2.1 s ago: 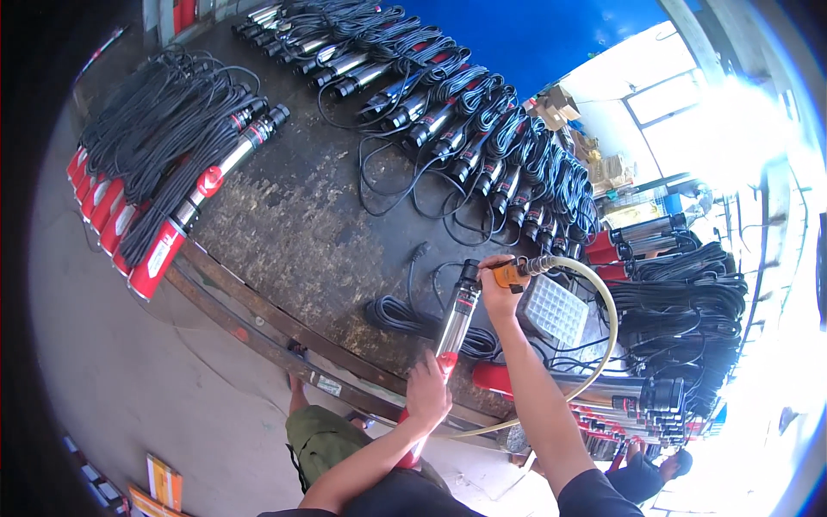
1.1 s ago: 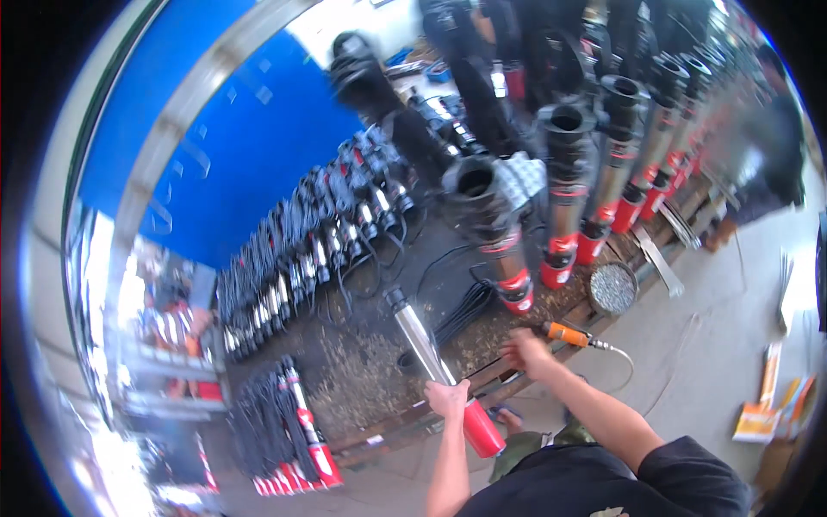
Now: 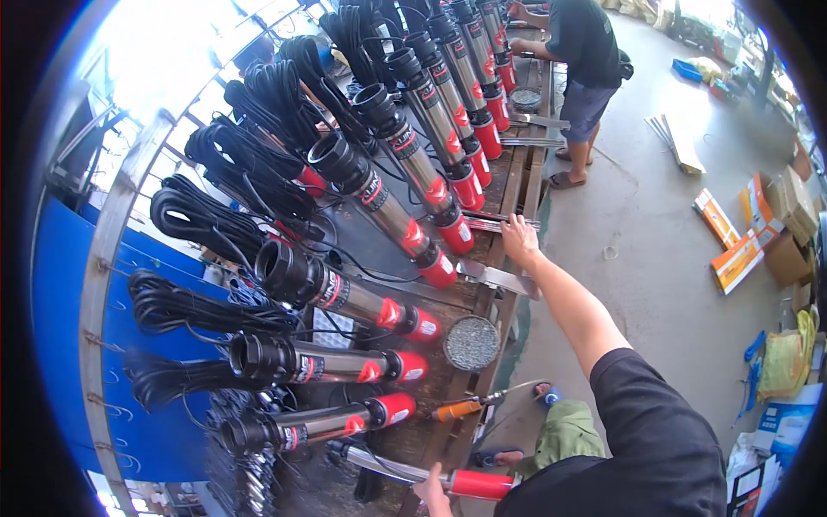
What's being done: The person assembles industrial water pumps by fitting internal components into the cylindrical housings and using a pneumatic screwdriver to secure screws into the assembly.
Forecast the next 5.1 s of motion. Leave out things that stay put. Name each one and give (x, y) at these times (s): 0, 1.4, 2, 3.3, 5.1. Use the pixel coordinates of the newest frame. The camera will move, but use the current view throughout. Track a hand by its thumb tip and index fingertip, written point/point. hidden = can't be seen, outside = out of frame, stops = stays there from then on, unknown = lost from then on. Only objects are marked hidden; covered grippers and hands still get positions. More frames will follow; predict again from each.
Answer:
long metal cable guard strip: (498, 225) (431, 478) (426, 497) (310, 457) (376, 476)
left hand: (438, 465)/(424, 473) (422, 449)/(417, 445) (406, 455)/(406, 452) (323, 441)/(328, 439) (371, 453)/(363, 464)
right hand: (508, 239)/(507, 231) (482, 440)/(477, 431) (421, 454)/(421, 442) (348, 458)/(351, 447) (486, 336)/(489, 326)

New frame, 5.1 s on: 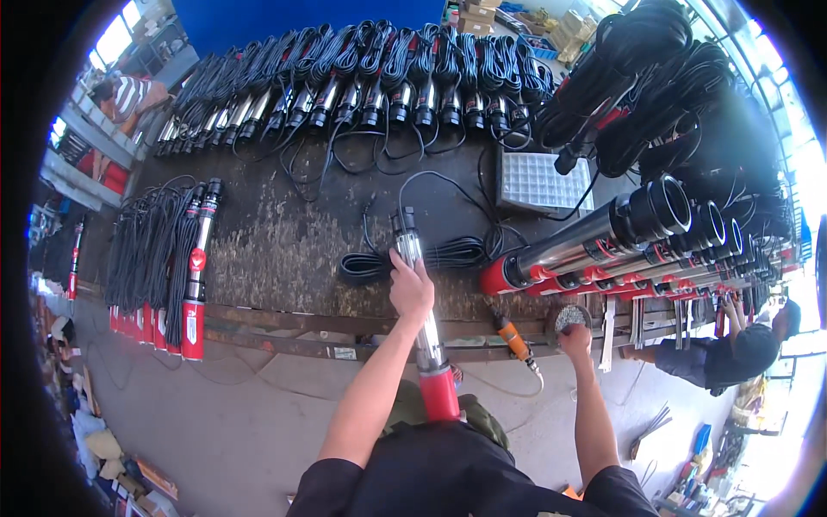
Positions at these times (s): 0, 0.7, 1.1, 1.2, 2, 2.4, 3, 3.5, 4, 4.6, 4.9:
orange pneumatic screwdriver: (512, 339) (512, 339) (512, 339) (512, 339) (512, 339) (512, 339) (512, 339) (510, 334) (508, 330) (516, 339) (478, 294)
right hand: (558, 334)/(564, 332) (573, 328)/(575, 328) (571, 331)/(573, 329) (568, 332)/(570, 331) (498, 322)/(495, 312) (413, 236)/(407, 230) (414, 229)/(416, 217) (421, 238)/(427, 226) (517, 314)/(503, 313) (488, 327)/(514, 301) (448, 285)/(460, 254)

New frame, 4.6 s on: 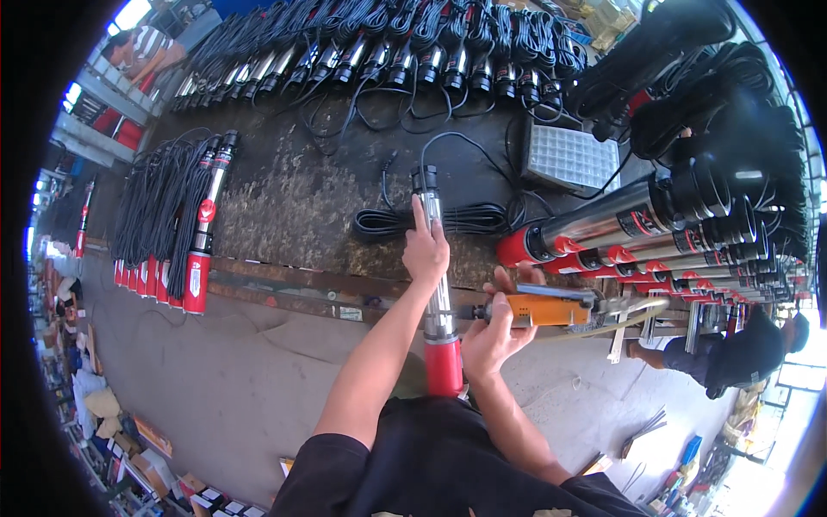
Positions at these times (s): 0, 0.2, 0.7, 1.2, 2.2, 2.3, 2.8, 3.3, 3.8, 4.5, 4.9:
steel pump with red end: (435, 284) (439, 284) (443, 284) (442, 282) (442, 281) (441, 281) (442, 282) (444, 281) (448, 280) (457, 283) (438, 289)
orange pneumatic screwdriver: (536, 309) (498, 246) (461, 163) (466, 161) (468, 167) (468, 167) (463, 175) (469, 167) (454, 165) (453, 165) (574, 401)
long metal cable guard strip: (441, 265) (441, 267) (444, 263) (444, 263) (444, 262) (444, 262) (445, 263) (448, 263) (451, 260) (460, 262) (443, 262)
left hand: (437, 222)/(414, 199) (441, 225)/(417, 200) (445, 225)/(421, 202) (445, 224)/(422, 202) (445, 224)/(422, 201) (445, 223)/(422, 201) (446, 226)/(422, 202) (450, 225)/(426, 199) (455, 226)/(428, 201) (462, 225)/(428, 214) (533, 301)/(536, 280)
right hand: (507, 294)/(535, 270) (469, 241)/(485, 210) (462, 169)/(463, 153) (464, 166)/(467, 154) (464, 172)/(468, 160) (464, 172)/(468, 160) (457, 176)/(461, 166) (464, 168)/(466, 150) (454, 168)/(455, 155) (448, 165)/(452, 153) (549, 376)/(555, 372)

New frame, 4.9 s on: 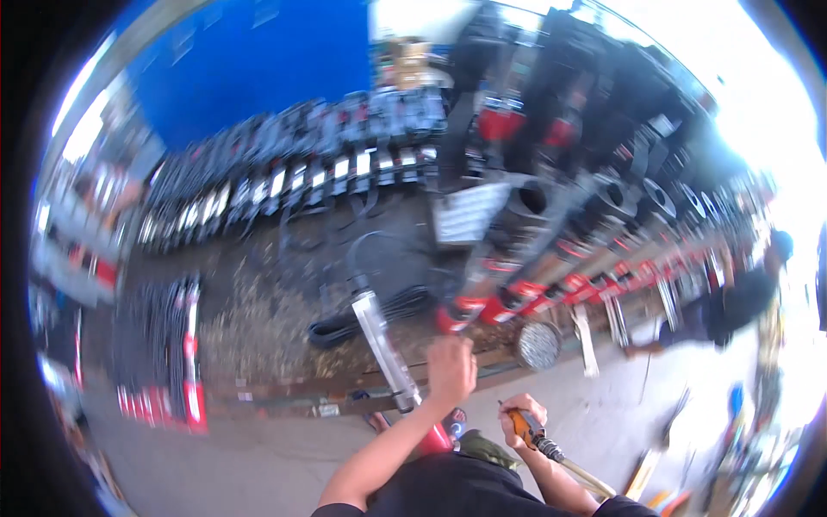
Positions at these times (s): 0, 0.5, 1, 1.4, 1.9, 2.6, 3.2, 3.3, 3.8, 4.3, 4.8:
orange pneumatic screwdriver: (527, 427) (559, 464) (565, 448) (559, 452) (561, 442) (560, 452) (574, 434) (555, 430) (497, 426) (453, 404) (443, 390)
left hand: (472, 356)/(466, 338) (526, 342)/(522, 341) (517, 349)/(519, 346) (518, 340)/(519, 339) (536, 326)/(536, 326) (532, 340)/(529, 342) (478, 382)/(486, 390) (461, 389)/(470, 396) (419, 410)/(431, 410) (403, 398)/(410, 399) (385, 407)/(387, 401)
right hand: (505, 413)/(508, 408) (554, 448)/(562, 443) (556, 433)/(563, 426) (547, 439)/(553, 432) (543, 427)/(549, 421) (541, 436)/(550, 430) (552, 423)/(559, 409) (531, 420)/(537, 406) (470, 422)/(472, 407) (426, 400)/(425, 390) (416, 388)/(411, 383)

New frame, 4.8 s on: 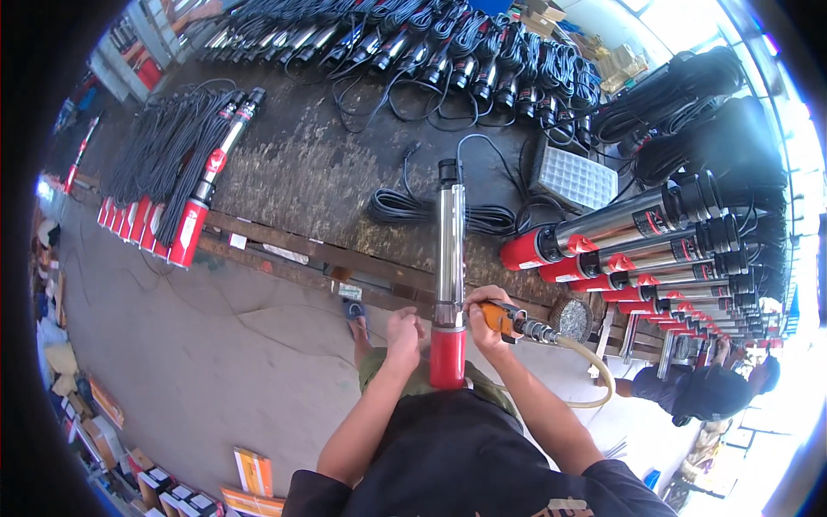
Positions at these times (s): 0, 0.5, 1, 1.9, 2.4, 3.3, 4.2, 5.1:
steel pump with red end: (450, 278) (449, 274) (442, 278) (443, 276) (444, 279) (402, 240) (388, 204) (396, 208)
orange pneumatic screwdriver: (504, 319) (511, 316) (527, 348) (511, 316) (540, 332) hidden (528, 319) (528, 319)
long metal cable guard strip: (457, 255) (457, 255) (457, 255) (457, 255) (454, 247) (417, 207) hidden hidden
coiled black power cable: (442, 213) (442, 213) (442, 213) (442, 213) (442, 213) (467, 207) (389, 130) (357, 212)
left hand: (410, 312)/(415, 307) (438, 309)/(441, 314) (439, 315)/(445, 320) (442, 317)/(431, 330) (448, 308)/(430, 319) (416, 279)/(384, 256) (321, 164)/(353, 160) (351, 252)/(342, 213)
right hand: (476, 305)/(476, 298) (487, 305)/(490, 291) (497, 332)/(507, 318) (481, 303)/(489, 297) (518, 309)/(525, 296) (470, 213)/(467, 203) (364, 197)/(358, 159) (359, 283)/(388, 253)

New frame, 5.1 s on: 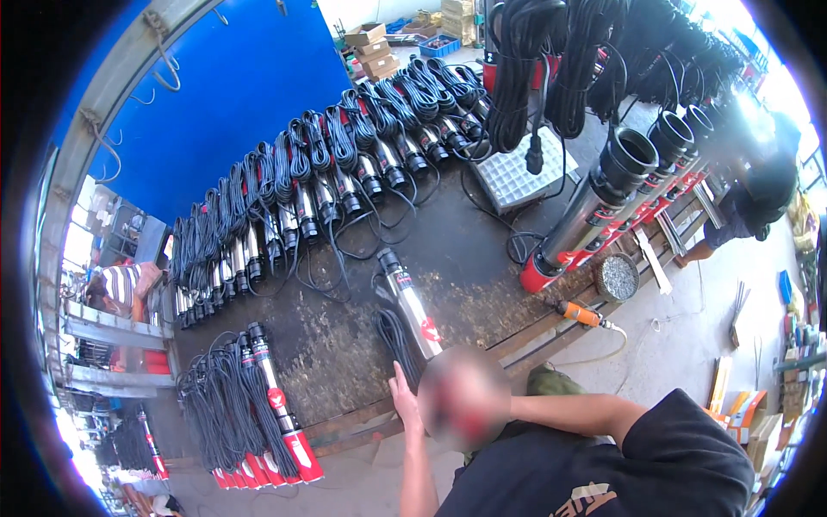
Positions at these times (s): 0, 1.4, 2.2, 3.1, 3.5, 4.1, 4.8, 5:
orange pneumatic screwdriver: (581, 314) (620, 280) stops
steel pump with red end: (584, 213) (583, 225) (557, 407) (548, 391) (480, 410) (436, 418) (617, 386) (616, 392)
coiled black power cable: (514, 71) (514, 71) (527, 16) (477, 265) stops
left hand: (422, 382)/(391, 363) (635, 168)/(627, 151) (626, 484)/(630, 478) (621, 474)/(624, 470) outside outside/(399, 516) (694, 446)/(709, 427) (696, 461)/(708, 438)
right hand: (446, 398)/(447, 362) (613, 287)/(610, 271) (532, 83)/(531, 33) (510, 164)/(495, 164) (493, 324)/(482, 334) (501, 311)/(482, 321) (559, 329)/(551, 348) (637, 260)/(641, 259)

